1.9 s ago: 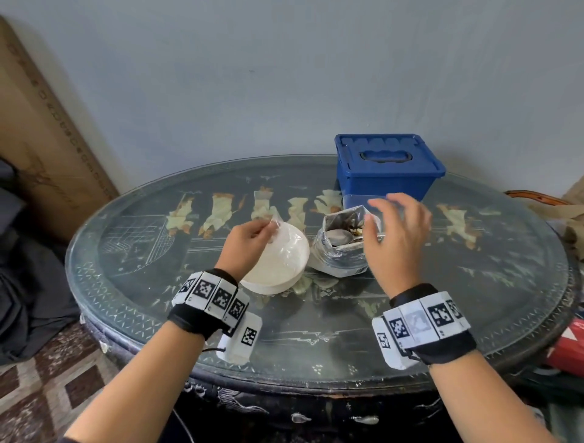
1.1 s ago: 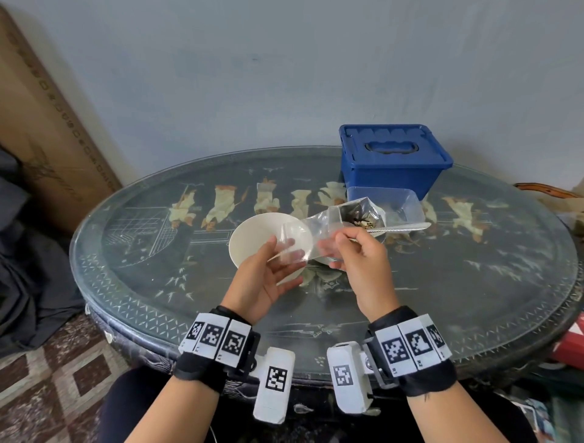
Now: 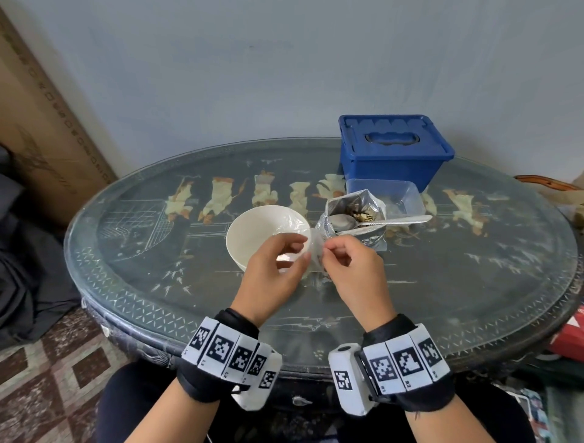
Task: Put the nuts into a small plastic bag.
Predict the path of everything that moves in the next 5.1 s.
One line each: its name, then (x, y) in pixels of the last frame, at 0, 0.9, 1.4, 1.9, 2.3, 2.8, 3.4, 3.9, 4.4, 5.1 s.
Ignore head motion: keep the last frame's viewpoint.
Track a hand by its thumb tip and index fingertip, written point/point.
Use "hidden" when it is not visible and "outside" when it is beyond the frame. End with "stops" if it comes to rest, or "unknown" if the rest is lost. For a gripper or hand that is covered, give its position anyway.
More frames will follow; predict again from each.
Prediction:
small clear plastic bag: (312, 247) (308, 263) (309, 264) (310, 255) (318, 227) (333, 222) (331, 219) (312, 231) (315, 240) (318, 237)
silver foil pouch of nuts: (354, 220) (354, 220) (354, 220) (354, 220) (354, 220) (364, 221) (357, 249) (353, 252) (346, 256) (346, 258)
left hand: (310, 251)/(310, 244) (329, 286)/(313, 240) (332, 276)/(319, 236) (328, 265)/(317, 242) (335, 237)/(319, 211) (343, 232)/(328, 208) (345, 229)/(337, 209) (333, 238)/(314, 210) (327, 250)/(312, 217) (337, 255)/(321, 214)
right hand: (323, 249)/(319, 246) (320, 267)/(308, 266) (311, 264)/(309, 250) (337, 243)/(334, 248) (387, 222)/(397, 218) (398, 209)/(383, 203) (388, 233)/(363, 257) (384, 236)/(384, 215) (377, 237)/(374, 220) (363, 214)/(363, 214)

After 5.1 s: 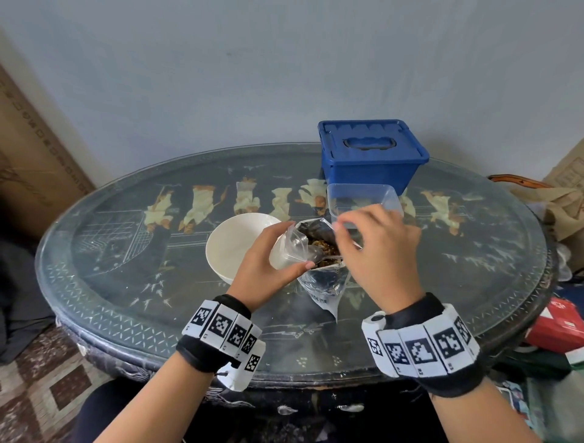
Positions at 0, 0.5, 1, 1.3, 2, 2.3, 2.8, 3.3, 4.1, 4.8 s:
small clear plastic bag: (295, 246) (295, 255) (284, 259) (289, 251) (293, 257) (296, 256) (296, 250) (291, 249) (288, 241) (301, 238)
metal spoon: (330, 257) (330, 257) (341, 256) (339, 234) (345, 236) (354, 231) (360, 237) (352, 241) (366, 235) (371, 223)
left hand: (313, 264)/(297, 222) (315, 268)/(303, 237) (308, 266)/(289, 242) (306, 256)/(287, 230) (308, 264)/(299, 239) (310, 264)/(303, 238) (309, 259)/(304, 233) (304, 257)/(298, 229) (299, 250)/(289, 223) (312, 251)/(305, 224)
right hand: (337, 222)/(338, 221) (303, 238)/(305, 249) (354, 244)/(367, 244) (351, 215)/(348, 223) (352, 229)/(349, 234) (356, 220)/(358, 232) (383, 212)/(374, 226) (375, 222)/(362, 232) (406, 219)/(390, 224) (414, 204)/(397, 211)

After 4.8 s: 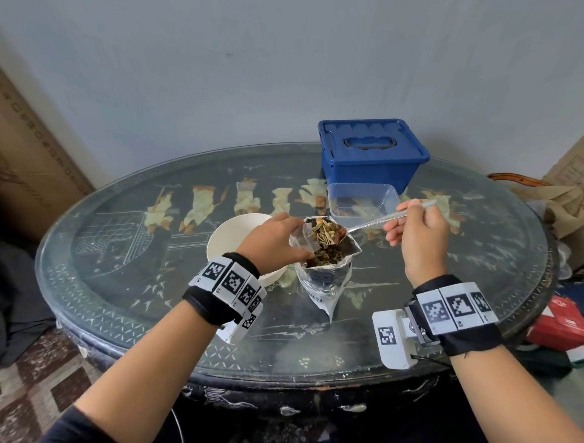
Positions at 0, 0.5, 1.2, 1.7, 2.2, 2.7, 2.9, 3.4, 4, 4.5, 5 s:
small clear plastic bag: (302, 238) (315, 241) (317, 234) (297, 229) (289, 247) stops
metal spoon: (372, 223) (364, 227) (349, 208) (354, 184) (328, 233) (344, 235) (344, 233) (348, 232) (337, 231) (350, 234) (356, 241)
left hand: (314, 251)/(307, 224) (323, 256)/(314, 225) (332, 247)/(316, 220) (312, 238)/(298, 220) (302, 252)/(285, 233) (305, 252)/(288, 233) (305, 252)/(288, 232) (305, 253)/(288, 233) stops
right hand: (416, 203)/(399, 211) (403, 207)/(386, 215) (372, 175)/(362, 189) (387, 150)/(374, 162) (344, 243)/(334, 238) (355, 220)/(346, 227) (359, 217)/(350, 226) (370, 209)/(358, 218) (348, 212)/(342, 221) (367, 205)/(358, 218) (385, 215)/(372, 226)

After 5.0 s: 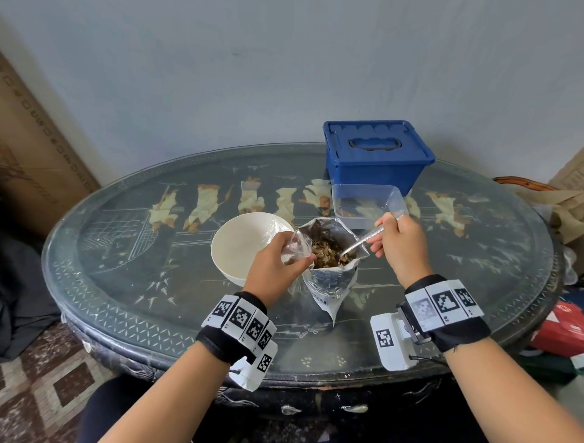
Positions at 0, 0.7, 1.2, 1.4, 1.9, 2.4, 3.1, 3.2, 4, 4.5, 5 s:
small clear plastic bag: (297, 248) (303, 243) (314, 239) (318, 239) (321, 240) (319, 235) (298, 234) (296, 235) (295, 247) stops
metal spoon: (360, 241) (377, 227) (376, 219) (372, 221) (364, 223) (355, 208) (326, 192) (330, 188) (336, 238) (353, 238) (360, 240)
left hand: (312, 255)/(295, 234) (315, 257)/(301, 234) (326, 252)/(312, 229) (329, 254)/(315, 228) (335, 257)/(317, 230) (335, 246)/(317, 221) (317, 239)/(298, 218) (315, 239)/(297, 219) (313, 251)/(292, 231) stops
right hand: (390, 216)/(376, 226) (424, 203)/(408, 212) (419, 193)/(402, 204) (413, 196)/(397, 206) (399, 198)/(383, 209) (380, 176)/(369, 191) (342, 153)/(337, 169) (355, 151)/(344, 167) (345, 246)/(334, 239) (360, 228)/(351, 231) (384, 217)/(371, 229)

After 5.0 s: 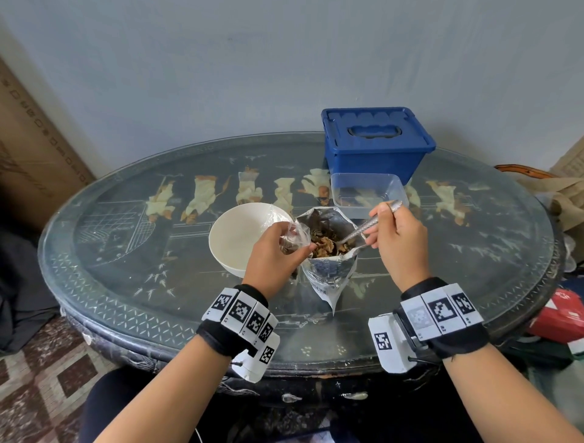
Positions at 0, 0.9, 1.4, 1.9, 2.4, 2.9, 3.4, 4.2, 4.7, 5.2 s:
small clear plastic bag: (296, 237) (303, 231) (312, 226) (319, 226) (318, 223) (310, 223) (305, 229) (296, 239) stops
metal spoon: (360, 229) (385, 208) (377, 206) (370, 204) (354, 194) (360, 174) (348, 182) (377, 192) (349, 221) (348, 225)
left hand: (311, 241)/(293, 224) (315, 241)/(299, 215) (326, 240)/(312, 218) (333, 241)/(317, 215) (334, 233)/(317, 209) (325, 231)/(310, 207) (323, 230)/(309, 207) (312, 243)/(300, 224) stops
right hand: (384, 205)/(371, 218) (434, 188)/(416, 196) (422, 179)/(403, 190) (405, 177)/(389, 189) (374, 165)/(363, 180) (392, 134)/(376, 149) (378, 143)/(363, 157) (418, 164)/(399, 172) (358, 210)/(349, 213) (352, 214)/(344, 218)

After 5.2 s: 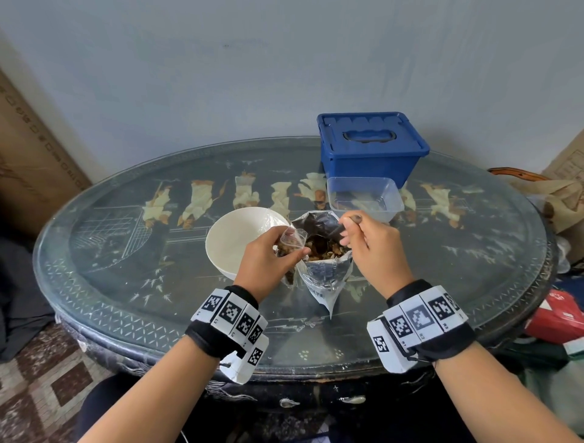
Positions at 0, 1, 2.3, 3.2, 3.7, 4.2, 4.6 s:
small clear plastic bag: (291, 247) (307, 227) (293, 236) (307, 188) (313, 187) (319, 189) (328, 167)
metal spoon: (344, 228) (385, 194) (353, 225) (341, 223) (323, 249) stops
left hand: (306, 247)/(293, 228) (323, 237)/(306, 219) (312, 244)/(299, 227) (332, 191)/(313, 174) (293, 172)/(304, 167) (306, 178)/(320, 166) (322, 166)/(317, 141)
right hand: (347, 218)/(339, 222) (436, 164)/(418, 175) (379, 201)/(371, 209) (307, 227)/(320, 209) (328, 188)/(317, 167) (331, 171)/(320, 154) (355, 142)/(337, 137)

